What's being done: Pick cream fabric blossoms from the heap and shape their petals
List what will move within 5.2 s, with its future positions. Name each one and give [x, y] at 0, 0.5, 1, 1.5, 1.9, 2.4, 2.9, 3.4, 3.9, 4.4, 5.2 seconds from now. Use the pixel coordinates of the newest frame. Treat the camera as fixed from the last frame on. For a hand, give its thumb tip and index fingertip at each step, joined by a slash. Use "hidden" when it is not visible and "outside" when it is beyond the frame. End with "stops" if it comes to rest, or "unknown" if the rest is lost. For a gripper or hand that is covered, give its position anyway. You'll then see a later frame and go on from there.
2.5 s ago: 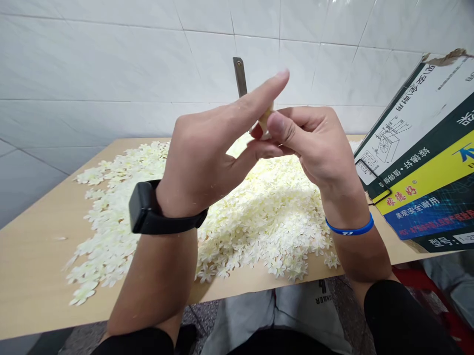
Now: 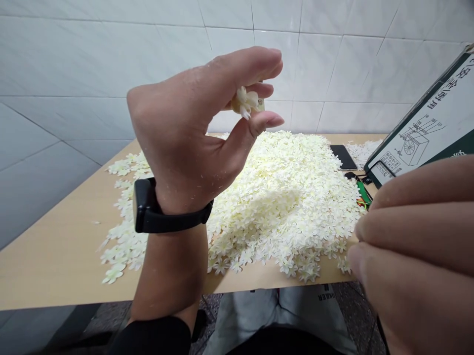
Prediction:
small stack of cream fabric blossoms: [247, 102] [284, 141] [285, 134] [284, 122] [290, 125] [289, 130] [284, 124] [286, 135] [284, 128] [281, 121] [279, 113]
left hand: [280, 125]/[282, 61] [296, 144]/[332, 99] [298, 138]/[333, 106] [290, 135]/[336, 70] [296, 142]/[311, 112] [292, 139]/[311, 118] [295, 142]/[309, 103] [293, 145]/[324, 107] [280, 127]/[295, 117] [278, 127]/[298, 108] [285, 118]/[289, 110]

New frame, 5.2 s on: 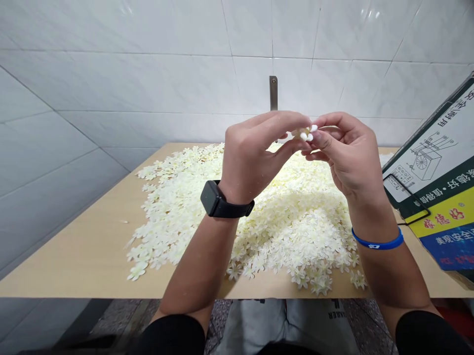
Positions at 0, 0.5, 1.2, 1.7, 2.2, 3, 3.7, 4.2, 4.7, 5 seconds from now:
small stack of cream fabric blossoms: [304, 133] [306, 129] [307, 129] [303, 129] [301, 132] [305, 137] [284, 129] [282, 142] [302, 137] [310, 135]
left hand: [309, 137]/[313, 131] [320, 136]/[318, 122] [289, 133]/[307, 137] [309, 127]/[301, 138] [315, 126]/[300, 140] [310, 123]/[298, 145] [286, 129]/[286, 136] [282, 144]/[293, 136] [308, 138]/[316, 128] [306, 141]/[321, 123]
right hand: [307, 130]/[311, 133] [311, 125]/[311, 133] [312, 122]/[312, 132] [304, 125]/[307, 134] [302, 127]/[305, 141] [301, 135]/[307, 145] [315, 148]/[313, 142] [297, 149]/[293, 149] [308, 140]/[304, 145] [309, 140]/[307, 138]

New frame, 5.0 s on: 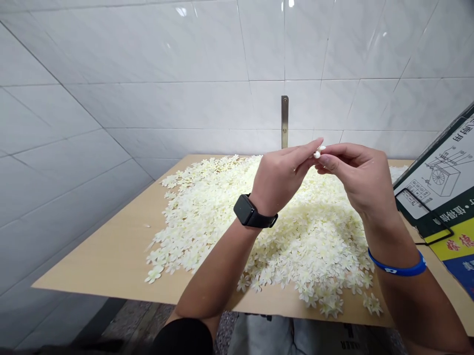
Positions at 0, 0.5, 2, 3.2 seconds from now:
small stack of cream fabric blossoms: [318, 152] [325, 149] [311, 213] [313, 213]
left hand: [315, 158]/[329, 142] [324, 156]/[332, 137] [320, 222]/[316, 206] [315, 218]/[316, 208]
right hand: [318, 156]/[316, 155] [330, 149]/[326, 155] [316, 212]/[314, 214] [315, 214]/[313, 217]

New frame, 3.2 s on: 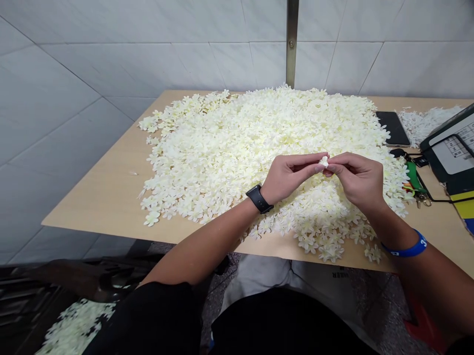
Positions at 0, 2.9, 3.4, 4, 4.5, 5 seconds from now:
small stack of cream fabric blossoms: [324, 163] [319, 158] [317, 156] [319, 158] [325, 165] [329, 169]
left hand: [326, 168]/[329, 156] [318, 163]/[324, 156] [315, 160]/[321, 152] [317, 163]/[322, 155] [325, 172]/[330, 159] [326, 177]/[336, 162]

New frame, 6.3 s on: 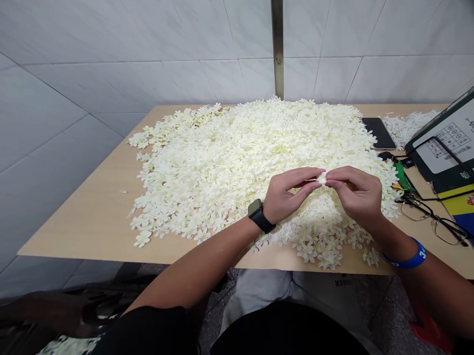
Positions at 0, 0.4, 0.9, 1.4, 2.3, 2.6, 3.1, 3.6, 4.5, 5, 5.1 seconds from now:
small stack of cream fabric blossoms: [322, 178] [321, 177] [322, 178] [316, 172] [322, 177] [320, 178] [320, 178] [322, 179] [310, 170] [325, 179] [324, 179]
left hand: [321, 185]/[326, 174] [321, 184]/[327, 173] [319, 184]/[326, 176] [313, 176]/[321, 171] [318, 182]/[327, 176] [316, 182]/[325, 176] [317, 180]/[324, 177] [318, 182]/[326, 179] [311, 172]/[316, 169] [319, 184]/[329, 179] [320, 184]/[329, 179]
right hand: [327, 178]/[324, 185] [325, 179]/[322, 181] [324, 182]/[322, 186] [325, 177]/[328, 182] [326, 178]/[323, 184] [324, 181]/[323, 186] [326, 180]/[325, 186] [322, 182]/[323, 186] [333, 175]/[335, 186] [324, 182]/[322, 187] [325, 181]/[322, 188]

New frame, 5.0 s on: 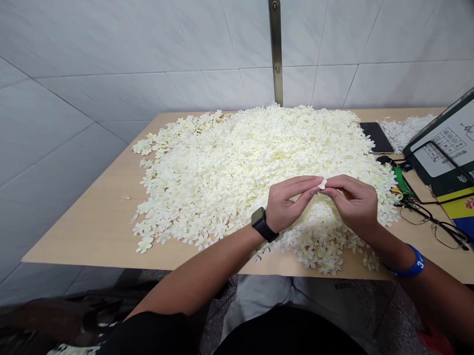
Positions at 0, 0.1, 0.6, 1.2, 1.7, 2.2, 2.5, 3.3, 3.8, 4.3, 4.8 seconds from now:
small stack of cream fabric blossoms: [323, 184] [323, 184] [324, 185] [317, 184] [319, 185] [321, 187] [313, 180] [317, 181] [322, 184] stops
left hand: [318, 190]/[327, 185] [318, 189]/[328, 185] [319, 189]/[329, 184] [314, 186]/[321, 184] [315, 186]/[321, 185] [318, 184]/[320, 184] [314, 179]/[315, 179] [313, 180]/[316, 180] [320, 187]/[325, 184] [317, 186]/[323, 184] [317, 184]/[321, 184]
right hand: [322, 187]/[321, 192] [324, 186]/[321, 193] [325, 186]/[322, 194] [323, 186]/[320, 194] [319, 187]/[320, 190] [322, 187]/[325, 192] [332, 178]/[336, 192] [324, 183]/[326, 190] [318, 186]/[320, 192] stops

